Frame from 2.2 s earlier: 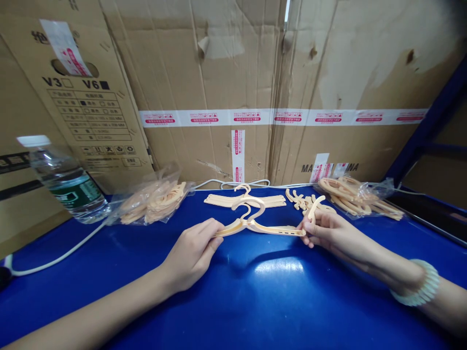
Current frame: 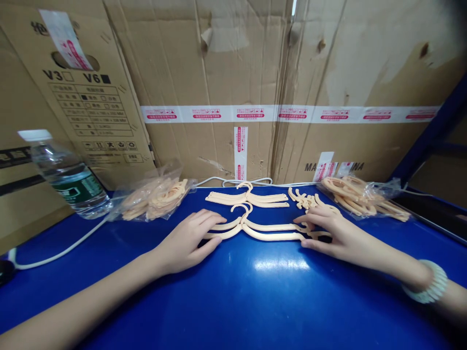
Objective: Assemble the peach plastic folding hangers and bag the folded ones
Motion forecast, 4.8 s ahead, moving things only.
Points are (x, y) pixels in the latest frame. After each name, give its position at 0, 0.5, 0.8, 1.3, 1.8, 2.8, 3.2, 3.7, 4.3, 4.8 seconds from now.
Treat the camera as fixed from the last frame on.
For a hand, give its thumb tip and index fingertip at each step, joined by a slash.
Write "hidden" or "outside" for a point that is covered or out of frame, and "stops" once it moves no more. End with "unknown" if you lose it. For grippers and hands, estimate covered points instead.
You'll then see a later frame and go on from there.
peach plastic folding hanger: (247, 199) (247, 199) (247, 199) (247, 199) (247, 199) (247, 199) (247, 199) (247, 199) (246, 198) (248, 185)
left hand: (219, 237)/(229, 225) (220, 235)/(231, 230) (219, 235)/(229, 229) (217, 236)/(227, 230) (217, 237)/(227, 230) (217, 236)/(227, 231) (217, 236)/(227, 232) (213, 230)/(222, 230) (212, 231)/(221, 232) (207, 226)/(217, 225)
right hand: (301, 242)/(294, 227) (299, 236)/(298, 231) (299, 237)/(297, 229) (301, 230)/(299, 227) (303, 227)/(300, 228) (304, 225)/(301, 228) (305, 224)/(303, 228) (309, 213)/(306, 216) (283, 206)/(280, 207) (283, 202)/(291, 205)

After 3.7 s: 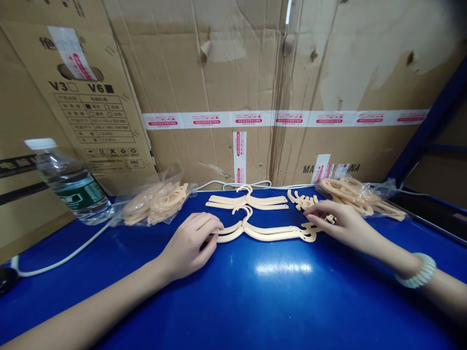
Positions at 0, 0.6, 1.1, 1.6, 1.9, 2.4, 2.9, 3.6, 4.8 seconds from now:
peach plastic folding hanger: (247, 201) (246, 201) (248, 188) (249, 213) (250, 218) (249, 221) (248, 220) (242, 219) (246, 222)
left hand: (214, 233)/(224, 233) (213, 234)/(222, 235) (209, 229)/(219, 228) (225, 239)/(237, 227) (228, 243)/(241, 233) (229, 242)/(242, 234) (228, 242)/(240, 234) (225, 237)/(234, 234) (224, 238)/(236, 235)
right hand: (308, 215)/(304, 217) (282, 208)/(280, 209) (283, 204)/(289, 207) (293, 233)/(306, 237) (311, 206)/(311, 211) (312, 208)/(298, 209) (309, 206)/(304, 210) (310, 202)/(301, 205) (301, 222)/(306, 225)

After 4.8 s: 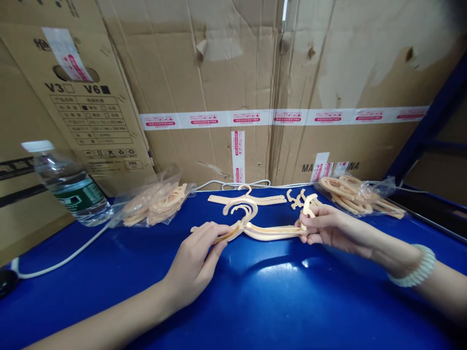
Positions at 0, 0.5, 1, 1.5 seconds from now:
peach plastic folding hanger: (243, 223) (239, 214) (238, 217) (239, 238)
peach plastic hanger end clip: (308, 207) (314, 204) (317, 212) (313, 243)
left hand: (223, 239)/(234, 236) (224, 239)/(235, 230) (214, 232)/(219, 233) (215, 252)/(215, 251)
right hand: (299, 221)/(305, 224) (298, 220)/(305, 223) (322, 208)/(318, 207) (315, 240)/(316, 234)

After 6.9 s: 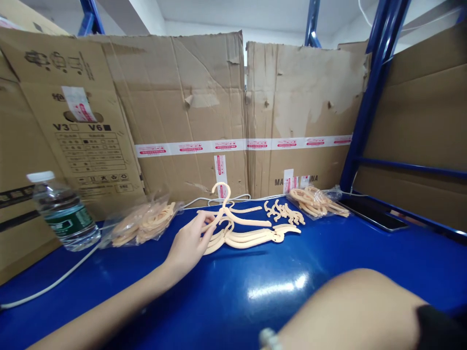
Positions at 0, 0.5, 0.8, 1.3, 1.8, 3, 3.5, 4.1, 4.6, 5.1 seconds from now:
peach plastic folding hanger: (223, 209) (215, 226) (218, 229) (220, 230) (219, 230) (222, 237) (220, 230) (230, 249) (227, 245) (225, 242)
peach plastic hanger end clip: hidden (270, 207) (266, 206) (268, 211) (269, 206) (269, 217) (272, 212) (279, 229) (284, 251) (278, 243)
left hand: (216, 225)/(216, 225) (201, 248)/(209, 239) (204, 248)/(213, 239) (205, 249)/(211, 239) (203, 249)/(210, 239) (205, 253)/(214, 246) (207, 254)/(213, 242) (206, 260)/(213, 256) (206, 259)/(212, 262) (202, 255)/(210, 257)

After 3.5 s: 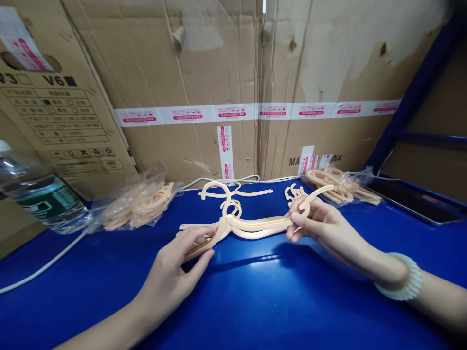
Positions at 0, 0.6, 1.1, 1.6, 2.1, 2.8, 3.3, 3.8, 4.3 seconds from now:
peach plastic folding hanger: (226, 221) (237, 242) (234, 238) (231, 233) (231, 232) (236, 229) stops
peach plastic hanger end clip: (306, 203) (306, 222) (313, 252) (302, 239) (306, 231) stops
left hand: (210, 249)/(217, 234) (208, 255)/(217, 250) (209, 254)/(216, 257) (204, 248)/(213, 249) (205, 250)/(214, 251) (205, 242)/(210, 219) (206, 243)/(212, 224) (212, 261)/(229, 261) (211, 261)/(227, 263)
right hand: (290, 216)/(293, 216) (311, 219)/(307, 216) (304, 254)/(302, 245) (299, 235)/(302, 238) (296, 221)/(293, 215) (282, 237)/(268, 214) (284, 235)/(268, 214) (292, 218)/(273, 213) (295, 210)/(285, 210)

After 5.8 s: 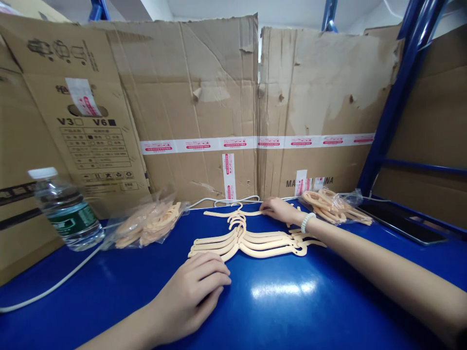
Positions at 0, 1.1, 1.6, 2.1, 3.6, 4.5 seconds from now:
peach plastic folding hanger: (238, 212) (240, 224) (244, 236) (245, 237) (238, 229) (238, 231)
left hand: (219, 283)/(234, 286) (213, 261)/(225, 242) (212, 268)/(232, 252) (212, 268)/(233, 252) (208, 256)/(224, 248) (208, 259)/(226, 251)
right hand: (259, 213)/(260, 212) (285, 246)/(279, 246) (297, 213)/(295, 214) (289, 220)/(286, 224) (289, 225)/(291, 230) (284, 232)/(291, 235)

